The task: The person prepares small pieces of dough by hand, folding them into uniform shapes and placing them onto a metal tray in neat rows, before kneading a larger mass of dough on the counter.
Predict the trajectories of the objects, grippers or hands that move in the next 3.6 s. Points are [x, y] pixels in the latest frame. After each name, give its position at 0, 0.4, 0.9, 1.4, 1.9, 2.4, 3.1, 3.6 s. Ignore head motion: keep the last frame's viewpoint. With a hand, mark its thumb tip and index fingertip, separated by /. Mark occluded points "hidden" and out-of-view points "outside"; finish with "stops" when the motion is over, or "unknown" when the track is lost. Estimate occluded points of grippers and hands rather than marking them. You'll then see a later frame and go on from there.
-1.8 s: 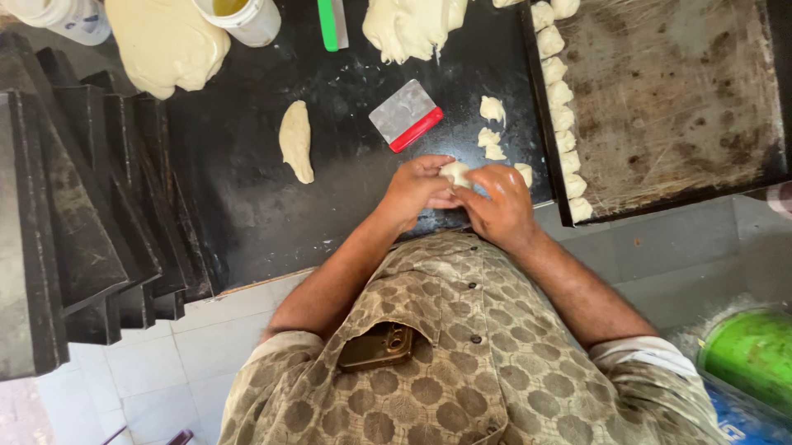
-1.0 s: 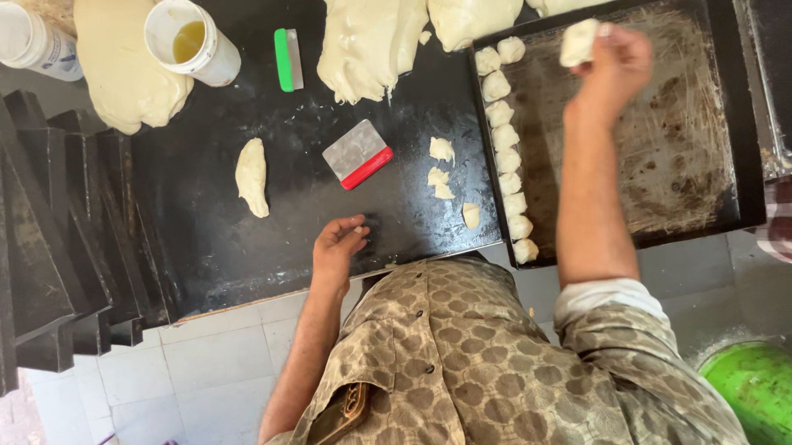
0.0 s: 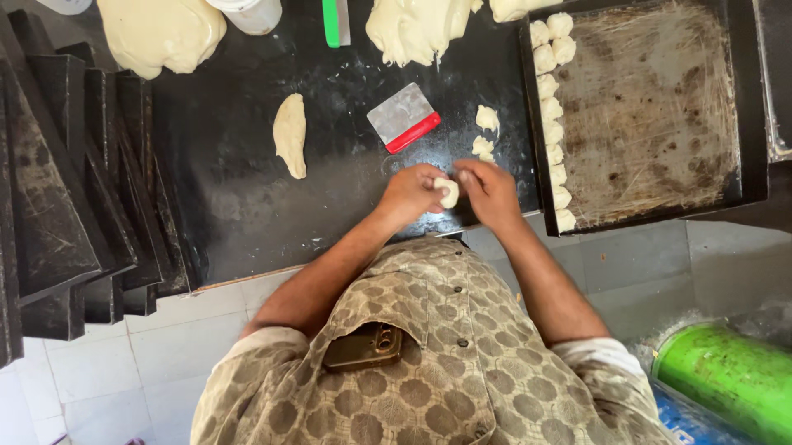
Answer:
small dough ball: [447, 192] [388, 194] [407, 190] [411, 180] [449, 188] [461, 184] [435, 183] [508, 150]
small dough scrap: [483, 148] [481, 132] [479, 112] [467, 186] hidden hidden hidden hidden
left hand: [446, 192]/[446, 180] [388, 193]/[385, 182] [410, 184]/[404, 170] [412, 182]/[410, 167] [442, 188]/[438, 159] [464, 185]/[466, 169] [441, 188]/[446, 174] [448, 178]/[453, 161]
right hand: [464, 178]/[460, 167] [499, 156]/[491, 151] [488, 118]/[487, 115] [459, 174]/[466, 147] [459, 180]/[456, 171] [486, 194]/[487, 192] [443, 212]/[447, 190] [517, 157]/[530, 128]

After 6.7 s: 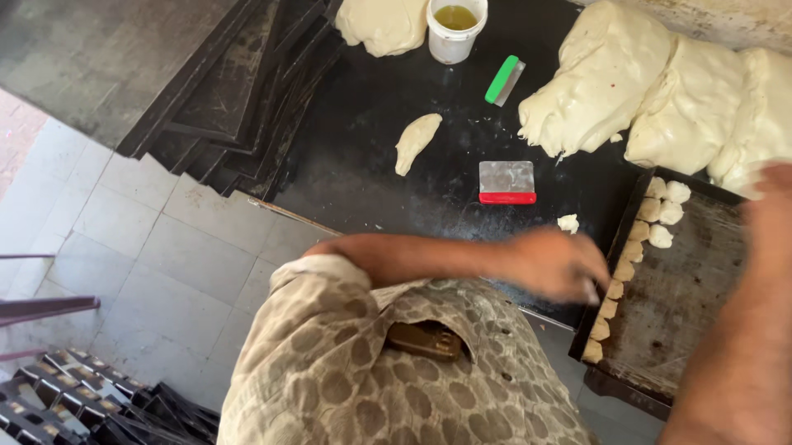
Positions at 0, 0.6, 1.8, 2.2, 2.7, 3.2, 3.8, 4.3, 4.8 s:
red-handled dough scraper: [507, 182] [507, 182] [507, 182] [513, 189] [514, 221] [554, 267] [516, 218] [480, 189] [480, 189]
long strip of dough: [416, 142] [443, 158] [504, 267] [493, 259] [493, 259] [493, 259] [493, 259] hidden hidden
small dough ball: hidden hidden hidden hidden hidden hidden hidden [488, 264] [486, 245]
small dough scrap: [568, 224] [568, 224] [568, 224] [568, 224] [568, 224] [568, 224] [568, 224] [568, 224] [550, 238]
left hand: [590, 302]/[601, 288] [449, 160]/[443, 152] [458, 247]/[470, 237] [403, 219]/[401, 207] [383, 240]/[380, 230] [409, 240]/[405, 227] [447, 232]/[447, 220] [482, 264]/[484, 239] [485, 248]/[482, 237]
right hand: [732, 194]/[728, 194] [548, 274]/[553, 266] [495, 281]/[480, 254] [504, 225]/[490, 197] [519, 222]/[531, 202] [559, 260]/[573, 243] [529, 206]/[538, 193] [498, 262]/[503, 253] [558, 243]/[557, 231]

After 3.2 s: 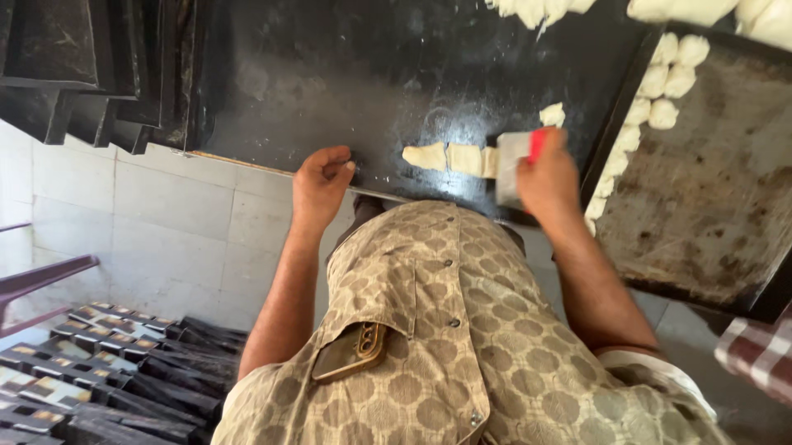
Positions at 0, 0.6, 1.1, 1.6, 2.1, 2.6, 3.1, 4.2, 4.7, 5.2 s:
red-handled dough scraper: [520, 166] [476, 110] [431, 83] stops
small dough ball: hidden hidden [444, 176] [433, 152] [445, 159] [469, 157] [475, 159] [464, 152] [470, 163] [734, 149]
small dough scrap: [552, 115] [552, 115] [552, 115] [514, 132] hidden hidden hidden hidden hidden hidden
left hand: [346, 166]/[340, 151] [388, 149]/[387, 133] [436, 178]/[437, 147] [435, 161]/[433, 146] [440, 168]/[444, 151] [464, 166]/[473, 145] [468, 177]/[477, 152] [468, 158]/[470, 140] [453, 169]/[473, 170] [440, 150]/[446, 142]
right hand: [524, 158]/[540, 134] [488, 95]/[499, 74] [453, 173]/[457, 162] [523, 137]/[521, 123] [450, 153]/[456, 143] [463, 159]/[482, 126] [470, 161]/[478, 159] [480, 179]/[487, 163] [469, 176]/[483, 154] [746, 165]/[761, 168]

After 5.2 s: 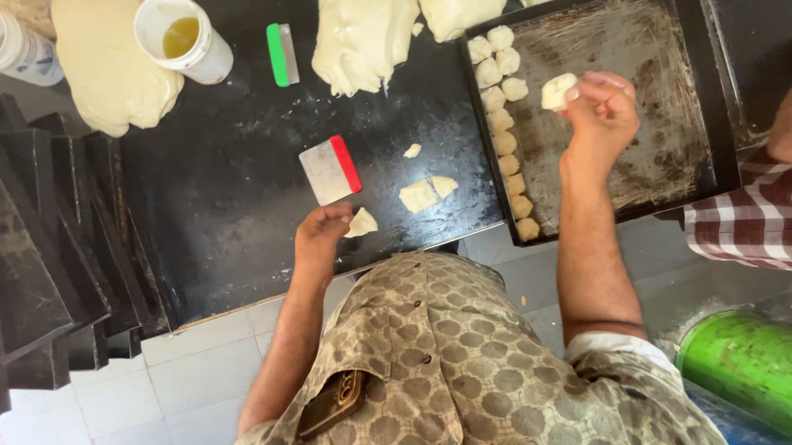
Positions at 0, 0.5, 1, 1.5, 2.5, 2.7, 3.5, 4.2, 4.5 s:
small dough ball: [559, 91] [521, 118] stops
small dough ball: [418, 195] [418, 195] [386, 237] [371, 210] [364, 209] [369, 209] [384, 212] [538, 136] [535, 137]
left hand: [345, 222]/[347, 212] [352, 225]/[354, 218] [372, 237]/[371, 214] [371, 213]/[372, 197] [360, 212]/[354, 217] [365, 229]/[355, 192] [377, 218]/[383, 201] [368, 228]/[352, 217] [371, 240]/[360, 232]
right hand: [567, 100]/[576, 97] [482, 136]/[478, 136] [386, 226]/[383, 221] [378, 236]/[372, 224] [414, 285]/[398, 288] [391, 193]/[397, 182] [378, 230]/[379, 213] [561, 130]/[567, 128] [525, 148]/[524, 143]

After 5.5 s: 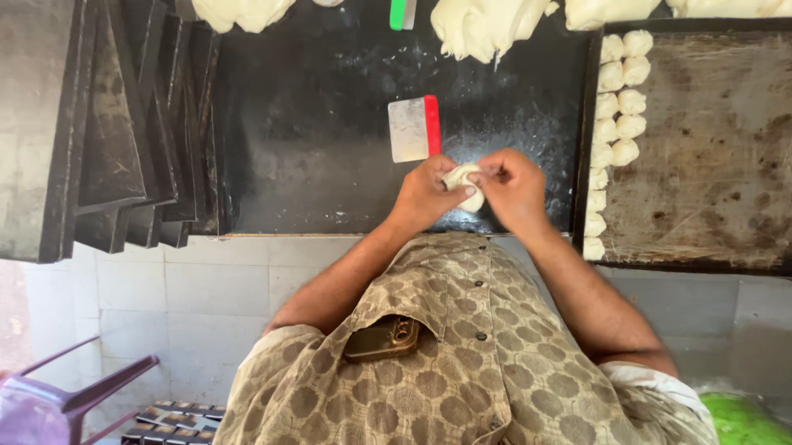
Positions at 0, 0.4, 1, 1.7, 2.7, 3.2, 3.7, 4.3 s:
small dough ball: [464, 185] [475, 179] [473, 185] [468, 181] [653, 181] [629, 181] stops
small dough ball: [524, 180] [524, 180] [524, 180] [524, 180] [524, 180] [524, 180] [457, 197] [375, 208]
left hand: [467, 191]/[457, 174] [475, 182]/[482, 166] [458, 189]/[462, 174] [474, 194]/[476, 163] [456, 179]/[463, 170] [464, 187]/[466, 180] [450, 187]/[451, 179] [369, 205]/[363, 198]
right hand: [475, 179]/[477, 168] [489, 183]/[496, 161] [460, 188]/[471, 185] [491, 175]/[497, 173] [669, 193]/[703, 183] [654, 176]/[651, 170] [477, 189]/[473, 179] [484, 58]/[479, 45]

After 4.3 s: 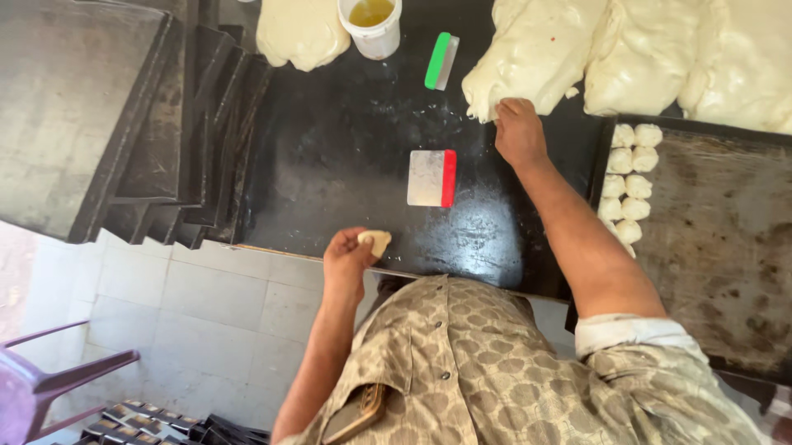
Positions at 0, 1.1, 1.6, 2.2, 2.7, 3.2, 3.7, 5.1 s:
red-handled dough scraper: [432, 178] [432, 178] [432, 178] [432, 178] [432, 178] [432, 178] [430, 181] [311, 172]
small dough ball: [375, 241] [458, 236] [482, 243] [472, 240] [500, 255] [682, 303] [621, 283] [621, 283]
left hand: [370, 238]/[365, 230] [450, 232]/[453, 219] [477, 242]/[482, 223] [471, 251]/[477, 236] [490, 257]/[501, 254] [480, 242]/[485, 234] [465, 233]/[471, 200] [337, 205]/[321, 181]
right hand: [500, 123]/[497, 111] [459, 244]/[473, 218] [497, 275]/[499, 257] [489, 242]/[494, 240] [502, 266]/[515, 248] [693, 313]/[711, 322] [641, 299]/[642, 300] [348, 14]/outside

